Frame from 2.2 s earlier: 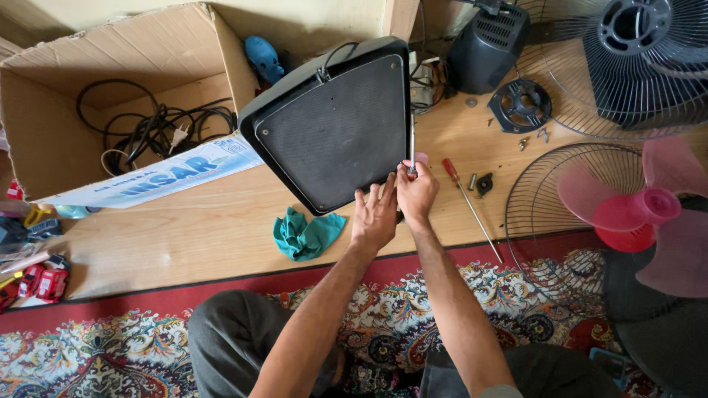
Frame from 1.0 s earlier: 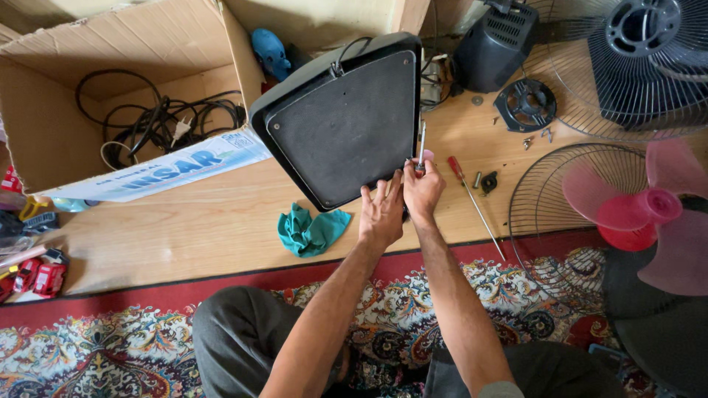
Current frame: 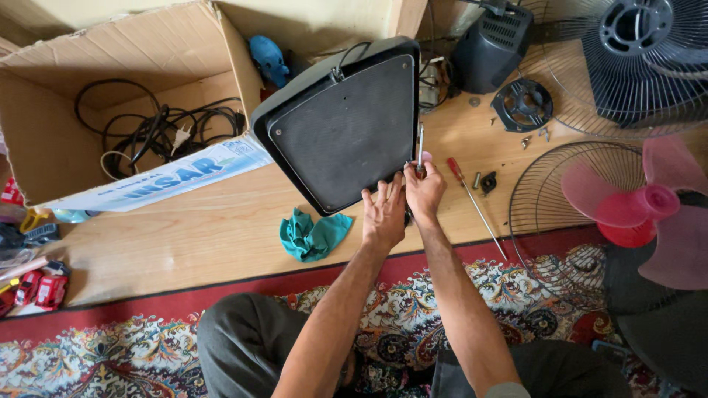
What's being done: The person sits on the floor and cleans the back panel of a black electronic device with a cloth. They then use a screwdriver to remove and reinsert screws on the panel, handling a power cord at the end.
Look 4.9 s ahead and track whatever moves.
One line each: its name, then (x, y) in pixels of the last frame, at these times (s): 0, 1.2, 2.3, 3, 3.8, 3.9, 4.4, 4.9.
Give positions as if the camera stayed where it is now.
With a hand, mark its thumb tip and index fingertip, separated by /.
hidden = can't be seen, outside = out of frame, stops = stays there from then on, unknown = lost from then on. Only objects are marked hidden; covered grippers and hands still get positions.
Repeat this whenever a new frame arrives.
screwdriver with red-and-white patterned handle: (420, 166) (419, 168) (454, 200) (514, 221) (640, 229) (652, 227) (684, 228) (688, 242)
small metal screw: hidden hidden hidden hidden (583, 111) (595, 107) (631, 101) (625, 110)
left hand: (397, 221)/(400, 185) (396, 219)/(399, 187) (401, 200)/(404, 188) (430, 186)/(427, 185) (567, 116)/(588, 120) (579, 111)/(602, 113) (613, 106)/(639, 106) (610, 117)/(624, 115)
right hand: (408, 164)/(414, 165) (408, 161)/(413, 172) (444, 195)/(444, 182) (503, 224)/(498, 204) (619, 235)/(642, 163) (627, 234)/(651, 162) (659, 238)/(694, 162) (658, 249)/(696, 174)

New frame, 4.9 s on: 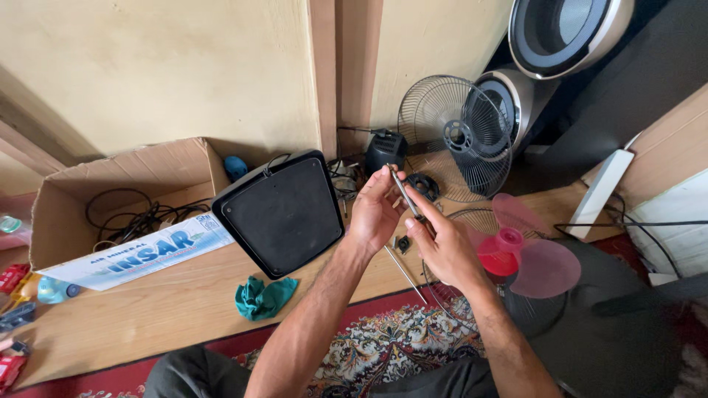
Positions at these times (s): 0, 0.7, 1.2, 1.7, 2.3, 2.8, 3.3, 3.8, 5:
screwdriver with red-and-white patterned handle: (419, 219) (410, 226) (390, 241) (372, 262) (353, 260) (347, 257) (349, 255) stops
small metal screw: (389, 167) (387, 176) (358, 207) (347, 243) (333, 245) (331, 244) stops
left hand: (383, 170)/(391, 170) (381, 180)/(385, 178) (350, 205)/(356, 205) (339, 244)/(346, 242) (331, 248)/(336, 247) (327, 246)/(333, 245) (333, 249)/(338, 245) (332, 245)/(336, 243) (342, 248)/(332, 242)
right hand: (408, 224)/(409, 185) (404, 226)/(412, 217) (399, 259)/(400, 229) (379, 277)/(378, 260) (359, 274)/(358, 256) (353, 270)/(351, 253) (353, 261)/(357, 254) (357, 270)/(357, 254) (365, 267)/(356, 250)

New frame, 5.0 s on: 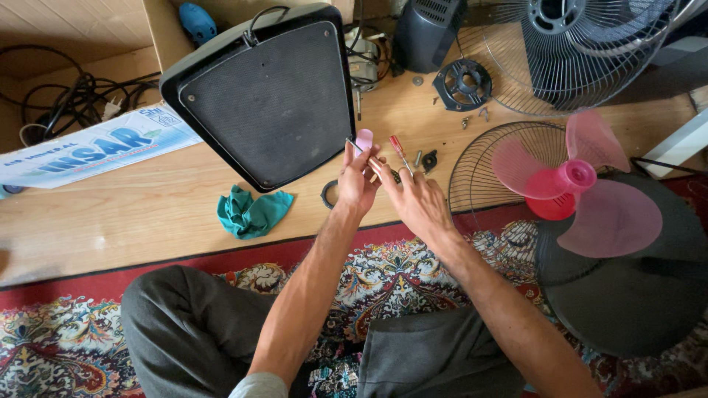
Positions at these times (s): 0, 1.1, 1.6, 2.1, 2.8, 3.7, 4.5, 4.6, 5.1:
left hand: (365, 153)/(351, 140) (376, 159)/(367, 141) (373, 163)/(358, 146) (367, 163)/(355, 143) (374, 162)/(356, 145) (373, 164)/(356, 147) (375, 165)/(351, 145) stops
right hand: (395, 186)/(386, 164) (382, 183)/(388, 160) (385, 188)/(394, 157) (373, 186)/(383, 167) (397, 185)/(384, 165) (386, 190)/(384, 170) (383, 188)/(382, 170) (374, 188)/(381, 169) (376, 179)/(390, 165)

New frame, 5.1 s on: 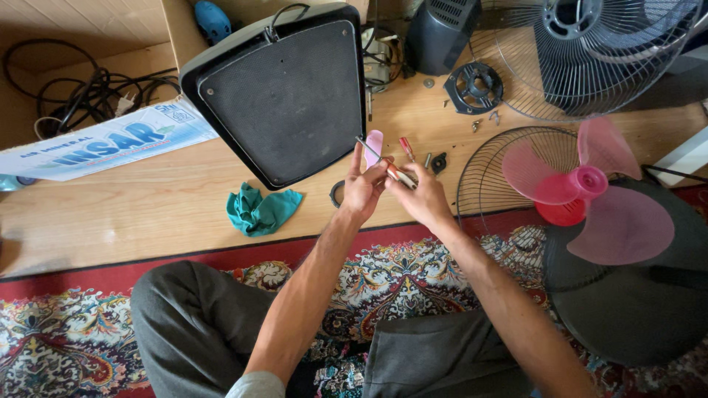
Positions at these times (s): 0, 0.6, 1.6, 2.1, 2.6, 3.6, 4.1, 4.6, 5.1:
left hand: (381, 166)/(359, 145) (383, 163)/(365, 144) (381, 163)/(362, 142) (369, 184)/(359, 149) (375, 183)/(358, 147) stops
right hand: (387, 179)/(401, 165) (387, 181)/(394, 169) (391, 186)/(398, 172) (396, 185)/(391, 165) (392, 178)/(390, 159) (397, 170)/(393, 171) (387, 176)/(386, 159) (385, 174)/(387, 161) (389, 173)/(390, 163)

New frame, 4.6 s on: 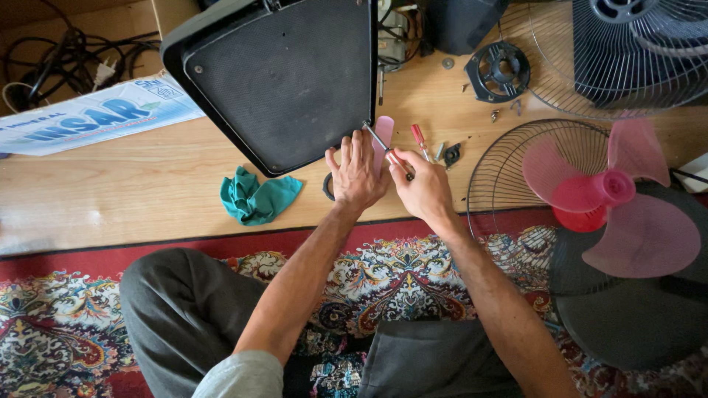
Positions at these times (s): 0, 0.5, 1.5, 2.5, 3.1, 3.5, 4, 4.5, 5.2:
screwdriver with red-and-white patterned handle: (393, 156) (395, 156) (400, 201) (311, 257) (305, 246) (308, 245) (324, 225) stops
teal cloth: (258, 197) (258, 197) (258, 197) (258, 197) (261, 196) (280, 199) (253, 217) (266, 211) (266, 211)
left hand: (386, 170)/(363, 131) (385, 173)/(365, 131) (358, 201)/(351, 168) (297, 262)/(291, 240) (266, 240)/(259, 205) (270, 228)/(269, 213) (306, 230)/(302, 214) (351, 219)/(350, 204) (358, 215)/(357, 201)
right hand: (393, 165)/(395, 150) (396, 163)/(398, 153) (399, 197)/(402, 202) (324, 256)/(330, 235) (317, 247)/(323, 227) (328, 245)/(328, 224) (369, 204)/(366, 194) (416, 164)/(412, 150) (415, 154)/(420, 144)

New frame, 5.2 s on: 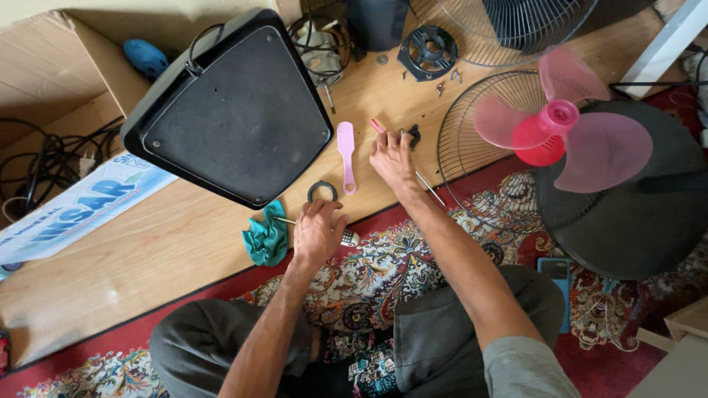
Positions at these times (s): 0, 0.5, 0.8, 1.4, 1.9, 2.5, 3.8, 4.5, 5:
small metal fastener: hidden hidden hidden hidden (385, 159) (383, 174) (395, 165) (394, 165) (396, 159)
left hand: (344, 218)/(339, 206) (345, 219)/(340, 208) (349, 217)/(344, 207) (353, 221)/(348, 210) (363, 188)/(360, 173) (380, 172)/(383, 167) (388, 165)/(394, 166) (391, 161)/(392, 160) (395, 160)/(396, 157)
right hand: (382, 148)/(384, 138) (385, 144)/(388, 139) (400, 139)/(397, 137) (405, 154)/(397, 148) (392, 154)/(386, 159) (398, 162)/(389, 176) (433, 154)/(419, 160) (447, 150)/(435, 150) (438, 159)/(434, 154)

